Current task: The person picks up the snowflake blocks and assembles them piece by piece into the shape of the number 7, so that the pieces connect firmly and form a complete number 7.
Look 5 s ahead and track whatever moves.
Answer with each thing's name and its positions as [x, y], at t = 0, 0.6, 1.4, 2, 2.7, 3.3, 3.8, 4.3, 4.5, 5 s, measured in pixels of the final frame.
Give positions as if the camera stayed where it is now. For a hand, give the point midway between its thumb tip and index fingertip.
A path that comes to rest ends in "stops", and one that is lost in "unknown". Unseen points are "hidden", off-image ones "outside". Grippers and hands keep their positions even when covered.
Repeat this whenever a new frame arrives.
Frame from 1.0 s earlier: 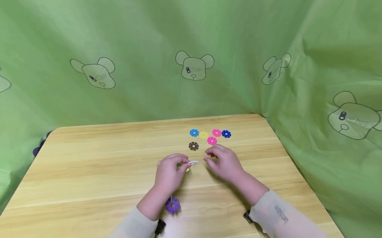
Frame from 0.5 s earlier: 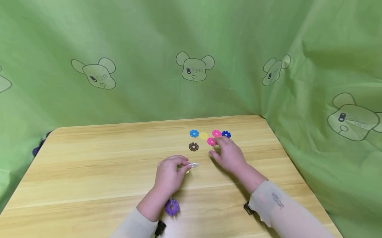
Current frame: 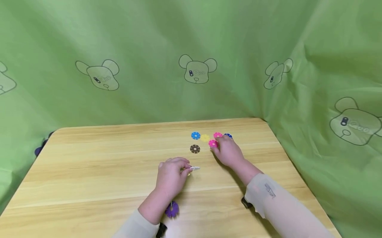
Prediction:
pink snowflake block: [213, 143] [213, 143] [214, 144] [212, 149] [207, 154] [205, 161] [203, 162] stops
right hand: [222, 143] [222, 142] [223, 143] [221, 146] [218, 153] [215, 159] [214, 160] stops

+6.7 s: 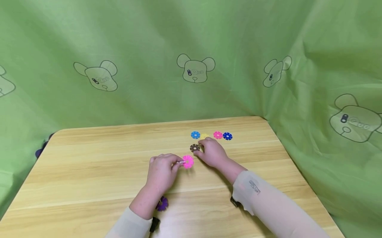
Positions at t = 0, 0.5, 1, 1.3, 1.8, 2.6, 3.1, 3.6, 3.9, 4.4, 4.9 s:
brown snowflake block: [195, 148] [195, 148] [195, 148] [195, 148] [197, 149] [197, 155] [196, 157] [195, 159] [195, 159] [194, 160] [197, 158]
right hand: [206, 147] [204, 148] [204, 148] [205, 147] [208, 147] [209, 154] [208, 157] stops

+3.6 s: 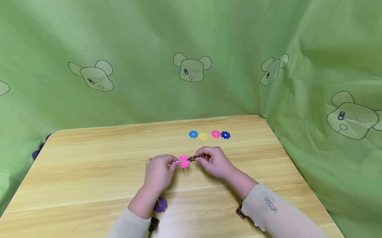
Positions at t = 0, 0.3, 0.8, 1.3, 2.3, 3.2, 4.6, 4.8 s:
multicolored snowflake block chain: [161, 204] [161, 205] [163, 205] [162, 200] [150, 169] [148, 171] [151, 174] [151, 175]
dark blue snowflake block: [226, 135] [226, 135] [226, 135] [226, 135] [226, 135] [226, 136] [218, 151] [214, 153]
left hand: [189, 161] [188, 161] [189, 162] [194, 158] [198, 158] [196, 160] stops
right hand: [204, 158] [203, 158] [203, 159] [204, 157] [233, 137] [235, 135] [230, 147] [227, 149]

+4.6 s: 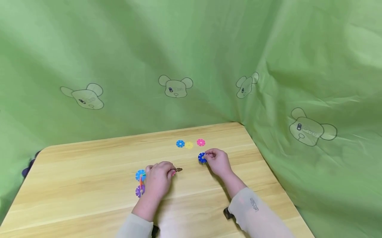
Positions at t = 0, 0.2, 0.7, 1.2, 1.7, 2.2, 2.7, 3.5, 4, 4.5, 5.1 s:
multicolored snowflake block chain: [141, 182] [141, 184] [140, 187] [140, 189] [141, 190] [138, 190] [137, 188] [129, 189] [129, 191] stops
brown snowflake block: [178, 170] [178, 170] [177, 172] [177, 174] [176, 174] [176, 175] [175, 173] [167, 173] [167, 176] stops
dark blue snowflake block: [202, 157] [199, 160] [189, 168] [184, 172] [184, 173] [182, 174] [180, 173] [172, 172] [172, 175] stops
left hand: [185, 168] [184, 168] [184, 171] [183, 172] [183, 172] [183, 172] [182, 171] [177, 170] [177, 173] stops
right hand: [213, 154] [210, 156] [200, 164] [196, 168] [196, 169] [194, 170] [192, 169] [210, 147] [214, 143] [213, 142] [209, 140]

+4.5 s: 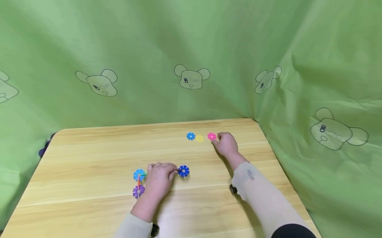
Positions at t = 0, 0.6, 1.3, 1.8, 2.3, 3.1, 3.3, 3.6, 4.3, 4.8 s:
pink snowflake block: [212, 137] [212, 137] [214, 139] [213, 147] [203, 158] [194, 167] stops
right hand: [224, 137] [221, 135] [224, 137] [223, 145] [214, 157] [206, 166] stops

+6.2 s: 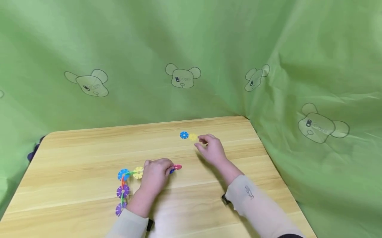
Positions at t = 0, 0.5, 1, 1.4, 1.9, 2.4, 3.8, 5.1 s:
yellow snowflake block: [193, 138] [193, 138] [193, 138] [193, 136] [195, 138] [199, 142] [189, 157] [183, 162]
right hand: [206, 141] [206, 135] [203, 135] [202, 136] [204, 138] [210, 139] [199, 154] [194, 159]

